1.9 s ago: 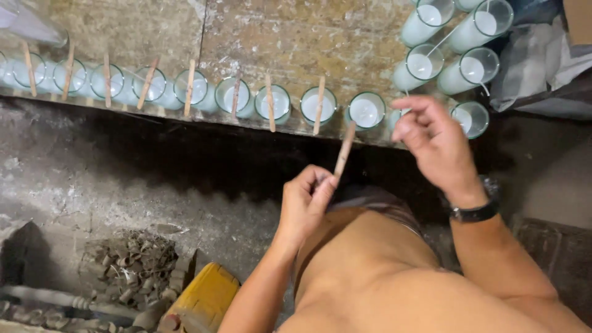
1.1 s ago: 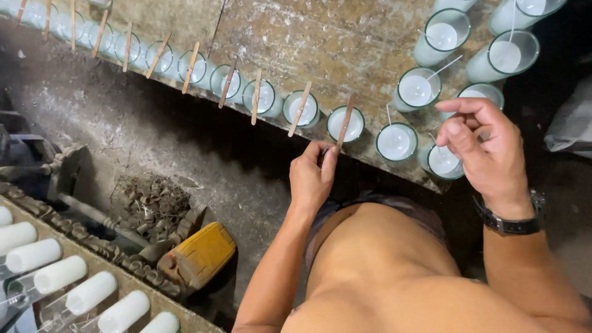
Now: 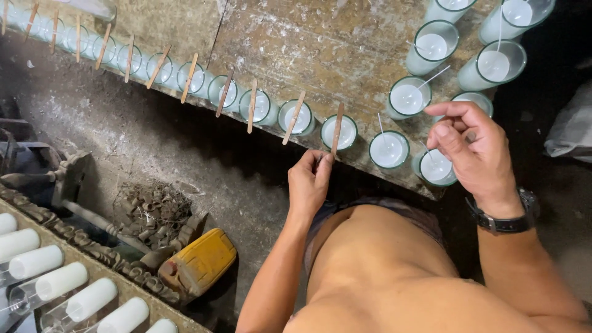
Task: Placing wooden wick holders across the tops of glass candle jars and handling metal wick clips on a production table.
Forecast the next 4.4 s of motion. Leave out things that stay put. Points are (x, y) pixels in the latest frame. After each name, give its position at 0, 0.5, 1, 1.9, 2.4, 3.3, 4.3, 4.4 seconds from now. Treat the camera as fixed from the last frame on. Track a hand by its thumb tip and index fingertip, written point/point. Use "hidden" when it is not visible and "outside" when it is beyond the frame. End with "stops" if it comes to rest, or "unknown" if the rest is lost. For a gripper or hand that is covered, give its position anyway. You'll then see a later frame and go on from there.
wooden wick holder stick: hidden (445, 166) (399, 174) (367, 126) (369, 130) (392, 149) hidden hidden
left hand: (329, 157)/(328, 166) (326, 154)/(327, 168) (381, 191)/(381, 195) (359, 160)/(365, 166) (360, 163)/(366, 169) (378, 174)/(364, 191) (184, 201)/(191, 207) (153, 200)/(161, 203)
right hand: (438, 125)/(430, 112) (457, 122)/(430, 123) (417, 126)/(376, 127) (394, 144)/(382, 114) (395, 149)/(382, 119) (484, 130)/(480, 92) (258, 115)/(251, 93) (200, 120)/(193, 101)

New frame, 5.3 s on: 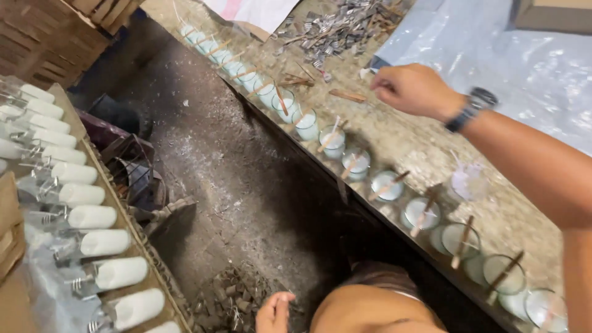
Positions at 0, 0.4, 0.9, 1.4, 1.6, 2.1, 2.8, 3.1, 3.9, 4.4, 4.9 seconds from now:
bundle of wooden sticks: (348, 95) hidden hidden hidden hidden outside (310, 17) (318, 18) (299, 19) (289, 19) (282, 13)
left hand: (283, 296)/(294, 298) (228, 215)/(240, 220) (157, 100)/(168, 108) (175, 107)/(182, 116) (175, 97)/(183, 107) (181, 83)/(188, 95) (183, 143)/(187, 153) (179, 175)/(183, 184) (185, 171)/(190, 179) (184, 160)/(189, 166) (186, 168)/(191, 175)
right hand: (378, 88)/(373, 89) (336, 92)/(342, 84) (294, 49)/(293, 51) (287, 69)/(291, 64) (285, 56)/(283, 53) outside (316, 19)/(317, 17) (317, 25)/(323, 25) outside (292, 23)/(300, 16) (285, 18)/(287, 7)

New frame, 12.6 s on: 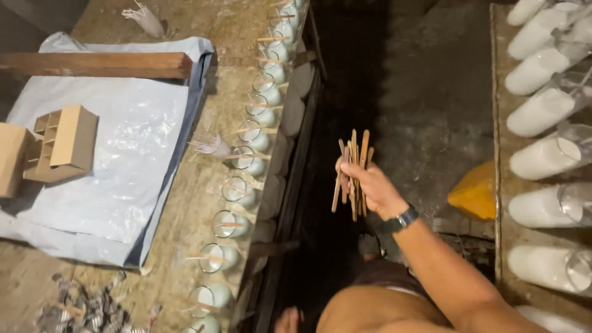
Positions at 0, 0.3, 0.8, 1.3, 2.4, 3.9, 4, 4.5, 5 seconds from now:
bundle of wooden sticks: (354, 174) (355, 123) (380, 26) outside outside outside outside outside outside
wooden wick holder stick: hidden hidden (379, 42) outside outside outside outside outside outside
left hand: (292, 287)/(299, 297) (319, 170)/(329, 172) (361, 54)/(364, 68) outside outside outside outside outside outside
right hand: (338, 156)/(337, 155) (340, 120)/(345, 129) (377, 24)/(370, 31) outside outside outside outside outside outside

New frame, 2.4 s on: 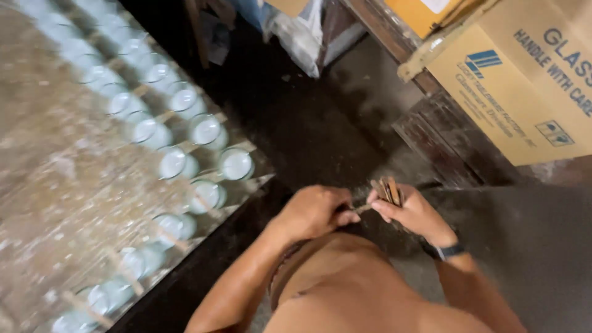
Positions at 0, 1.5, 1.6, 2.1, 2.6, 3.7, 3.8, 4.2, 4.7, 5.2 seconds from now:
bundle of wooden sticks: (388, 196) outside outside outside outside outside outside outside outside outside
wooden wick holder stick: (363, 208) (279, 27) (264, 24) (210, 3) outside (291, 39) (290, 46) (225, 138) (209, 150) (208, 154)
left hand: (357, 216)/(345, 211) (283, 25)/(281, 23) (268, 20)/(266, 20) outside outside (284, 54)/(288, 60) (285, 60)/(292, 67) (243, 137)/(257, 139) (228, 155)/(232, 157) (227, 158)/(225, 156)
right hand: (370, 202)/(372, 202) (301, 12)/(290, 11) (284, 8)/(274, 9) outside outside outside/(287, 10) outside/(285, 17) (238, 12)/(225, 10) (244, 8)/(238, 8) (244, 10)/(238, 11)

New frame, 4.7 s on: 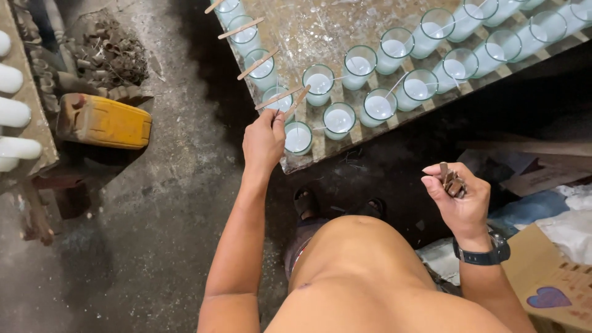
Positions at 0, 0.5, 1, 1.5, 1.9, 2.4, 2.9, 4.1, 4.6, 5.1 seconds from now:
bundle of wooden sticks: (452, 182) (451, 180) (448, 178) (448, 180) (450, 179) (444, 171) (443, 176) (450, 184) (460, 183) (462, 181)
wooden wick holder stick: (296, 104) (291, 102) (291, 100) (293, 104) (303, 132) (299, 135) stops
wooden wick holder stick: hidden hidden hidden hidden hidden hidden hidden (415, 188) (321, 130) (313, 124)
left hand: (279, 117)/(282, 121) (277, 115)/(283, 115) (277, 114)/(285, 116) (281, 115)/(286, 116) (284, 140)/(286, 148) (281, 148)/(283, 153) (347, 173)/(343, 175) (396, 194)/(395, 207) (326, 156)/(327, 161) (320, 149)/(320, 158)
right hand: (427, 177)/(430, 172) (424, 177)/(427, 171) (421, 176)/(424, 170) (422, 177)/(425, 171) (424, 177)/(424, 173) (439, 157)/(430, 152) (433, 163)/(427, 156) (430, 171)/(428, 180) (440, 169)/(435, 171) (443, 169)/(437, 170)

